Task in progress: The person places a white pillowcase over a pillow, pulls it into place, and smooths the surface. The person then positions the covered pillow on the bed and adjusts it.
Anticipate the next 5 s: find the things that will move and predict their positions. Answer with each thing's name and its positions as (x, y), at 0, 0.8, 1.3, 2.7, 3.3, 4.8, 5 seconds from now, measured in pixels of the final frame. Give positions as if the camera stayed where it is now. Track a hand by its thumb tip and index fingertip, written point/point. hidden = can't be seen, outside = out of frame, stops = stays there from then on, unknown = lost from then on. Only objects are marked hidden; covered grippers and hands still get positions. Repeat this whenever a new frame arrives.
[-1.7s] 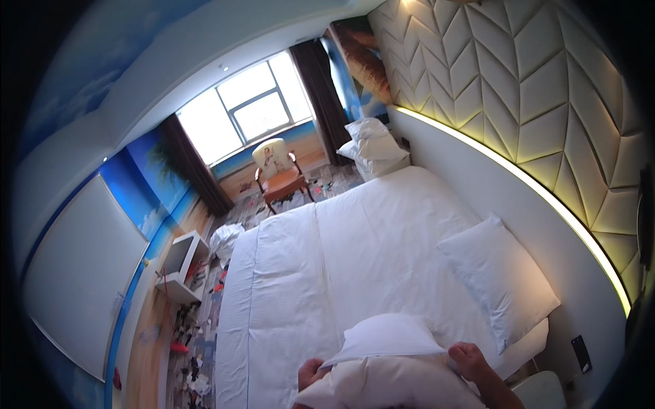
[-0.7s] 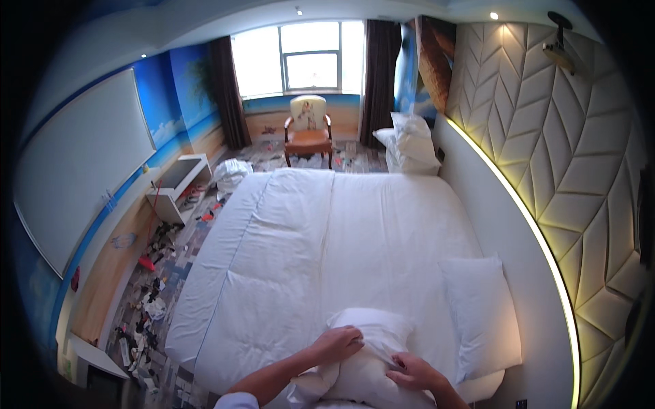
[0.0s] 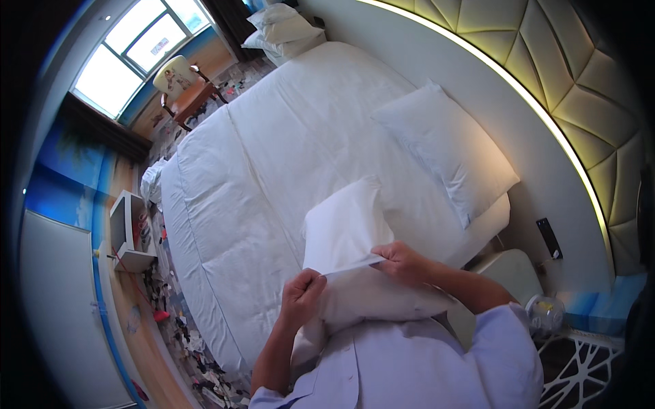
white pillow: (370, 297) (361, 304) (355, 296) (378, 304) (331, 235) (351, 251) (348, 248)
white pillowcase: (343, 227) (340, 243) (331, 241) (343, 251) (358, 292) (318, 213) (315, 212)
left hand: (322, 288)/(321, 294) (309, 295)/(305, 291) (305, 297)/(303, 308) (343, 331)/(340, 323) (286, 291)/(289, 280) (311, 317)/(315, 307) (309, 318)/(314, 305)
right hand: (370, 263)/(375, 270) (387, 279)/(392, 277) (369, 250)/(373, 255) (415, 274)/(413, 266) (419, 236)/(409, 220) (348, 290)/(346, 288) (335, 293)/(341, 293)

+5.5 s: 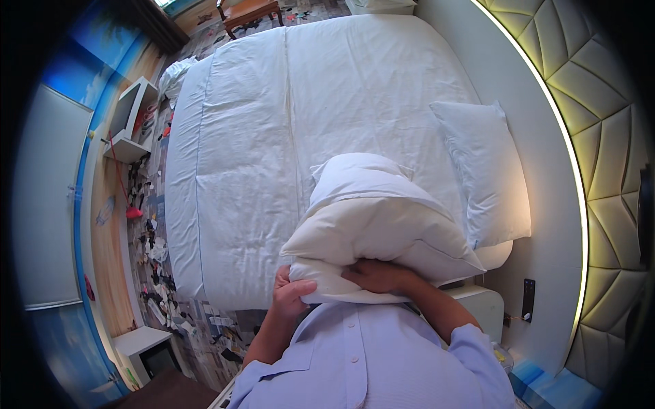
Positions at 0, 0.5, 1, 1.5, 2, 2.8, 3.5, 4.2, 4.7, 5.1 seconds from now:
white pillow: (377, 235) (370, 228) (383, 242) (402, 247) (401, 240) (393, 247) (393, 254) (359, 215) (377, 226) (382, 226)
white pillowcase: (363, 178) (363, 176) (367, 191) (374, 197) (381, 187) (383, 195) (386, 199) (407, 191) (391, 202) (392, 204)
left hand: (309, 284)/(319, 267) (283, 252)/(275, 246) (319, 273)/(322, 236) (344, 294)/(339, 279) (341, 278)/(339, 274) (340, 236)/(324, 242) (338, 236)/(323, 242) (423, 244)/(434, 232) (406, 263)/(421, 250) (392, 265)/(399, 264)
right hand: (344, 275)/(349, 277) (361, 286)/(357, 279) (347, 285)/(342, 286) (360, 282)/(354, 256) (355, 269)/(354, 246) (361, 280)/(362, 280) (415, 300)/(423, 297) (385, 279)/(390, 264) (399, 286)/(409, 282) (412, 285)/(425, 286)

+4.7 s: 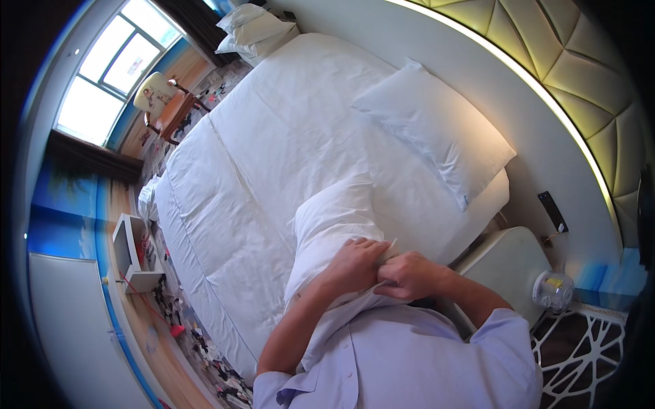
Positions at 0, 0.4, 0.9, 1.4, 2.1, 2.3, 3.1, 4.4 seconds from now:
white pillow: (333, 254) (337, 251) (337, 259) (333, 268) (336, 267) stops
white pillowcase: (333, 227) (335, 228) (332, 243) (329, 260) (331, 259) stops
left hand: (380, 268)/(387, 249) (367, 278)/(372, 274) (364, 283)/(377, 276) (298, 322)/(300, 321) (319, 280)/(321, 282) (316, 290)/(316, 295) (324, 321)/(327, 317) (320, 308)/(317, 309)
right hand: (380, 293)/(390, 284) (393, 286)/(408, 279) (358, 255)/(379, 257) (365, 286)/(372, 279) (359, 255)/(368, 256) (371, 258)/(379, 260) (395, 260)/(396, 262) (342, 305)/(339, 283)

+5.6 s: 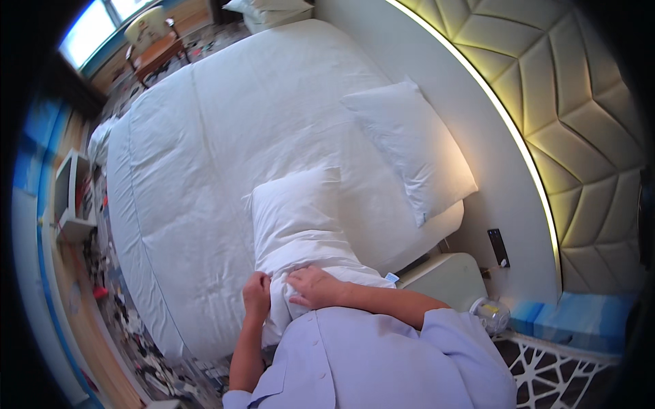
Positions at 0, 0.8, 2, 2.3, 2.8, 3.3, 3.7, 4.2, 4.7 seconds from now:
left hand: (268, 278)/(268, 275) (266, 272)/(266, 271) (294, 284)/(291, 280) (283, 269)/(281, 270) (293, 290)/(289, 281) (292, 291)/(294, 282) (296, 300)/(301, 284) (289, 264)/(288, 265) (308, 272)/(308, 269)
right hand: (292, 301)/(289, 280) (291, 305)/(290, 280) (296, 298)/(302, 289) (308, 298)/(316, 290) (319, 283)/(321, 275) (331, 295)/(336, 294) (329, 298)/(331, 295) (326, 298)/(330, 295) (312, 279)/(305, 271)

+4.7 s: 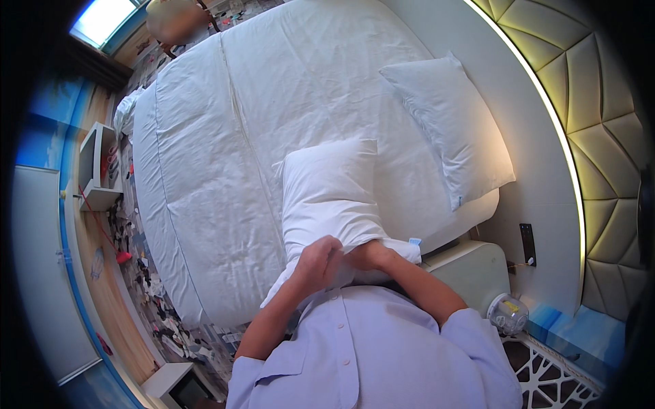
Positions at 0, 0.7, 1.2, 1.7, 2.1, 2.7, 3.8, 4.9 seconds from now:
white pillow: (331, 217) (331, 219) (328, 220) (328, 218) (332, 220) (319, 200) (327, 222) (325, 221)
white pillowcase: (331, 213) (330, 215) (327, 215) (327, 214) (332, 218) (319, 200) (327, 222) (325, 221)
left hand: (338, 250)/(337, 247) (306, 264)/(302, 252) (309, 242)/(309, 240) (317, 245)/(312, 241) (311, 279)/(310, 274) (293, 263)/(276, 243) (265, 256)/(273, 257) (294, 250)/(274, 234)
right hand: (340, 256)/(334, 246) (353, 242)/(353, 233) (335, 242)/(334, 234) (342, 251)/(342, 243) (397, 246)/(394, 250) (340, 229)/(332, 231) (384, 222)/(384, 223) (341, 250)/(332, 226)

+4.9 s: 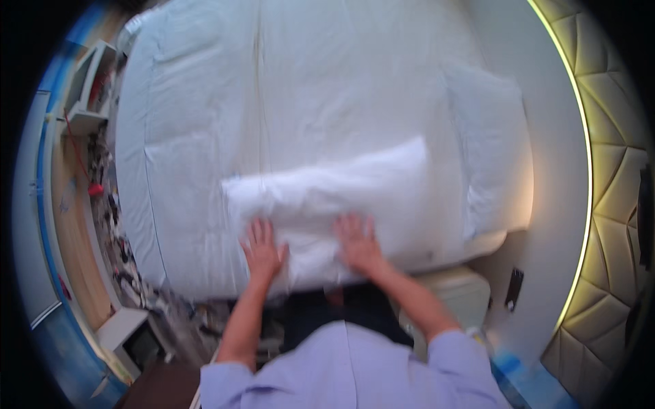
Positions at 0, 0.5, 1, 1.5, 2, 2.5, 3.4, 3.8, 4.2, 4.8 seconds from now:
white pillow: (330, 215) (340, 218) (338, 220) (341, 214) (340, 217) (335, 220) (401, 240) (527, 180) (515, 174) (525, 184)
white pillowcase: (330, 215) (340, 218) (338, 220) (341, 214) (340, 217) (335, 220) (401, 240) (527, 180) (515, 174) (525, 184)
left hand: (284, 238)/(265, 215) (279, 212)/(261, 193) (328, 282)/(329, 254) (332, 242)/(321, 212) (258, 224)/(234, 215) (249, 239)/(246, 239) (288, 175)/(282, 176) (513, 60)/(492, 52) (493, 109)/(470, 96) (509, 109)/(504, 114)
right hand: (339, 253)/(337, 224) (414, 178)/(431, 165) (365, 269)/(358, 247) (362, 238)/(366, 206) (420, 176)/(436, 168) (438, 193)/(430, 200) (472, 281)/(466, 276) (531, 268)/(525, 257) (519, 248)/(510, 240) (531, 239)/(528, 234)

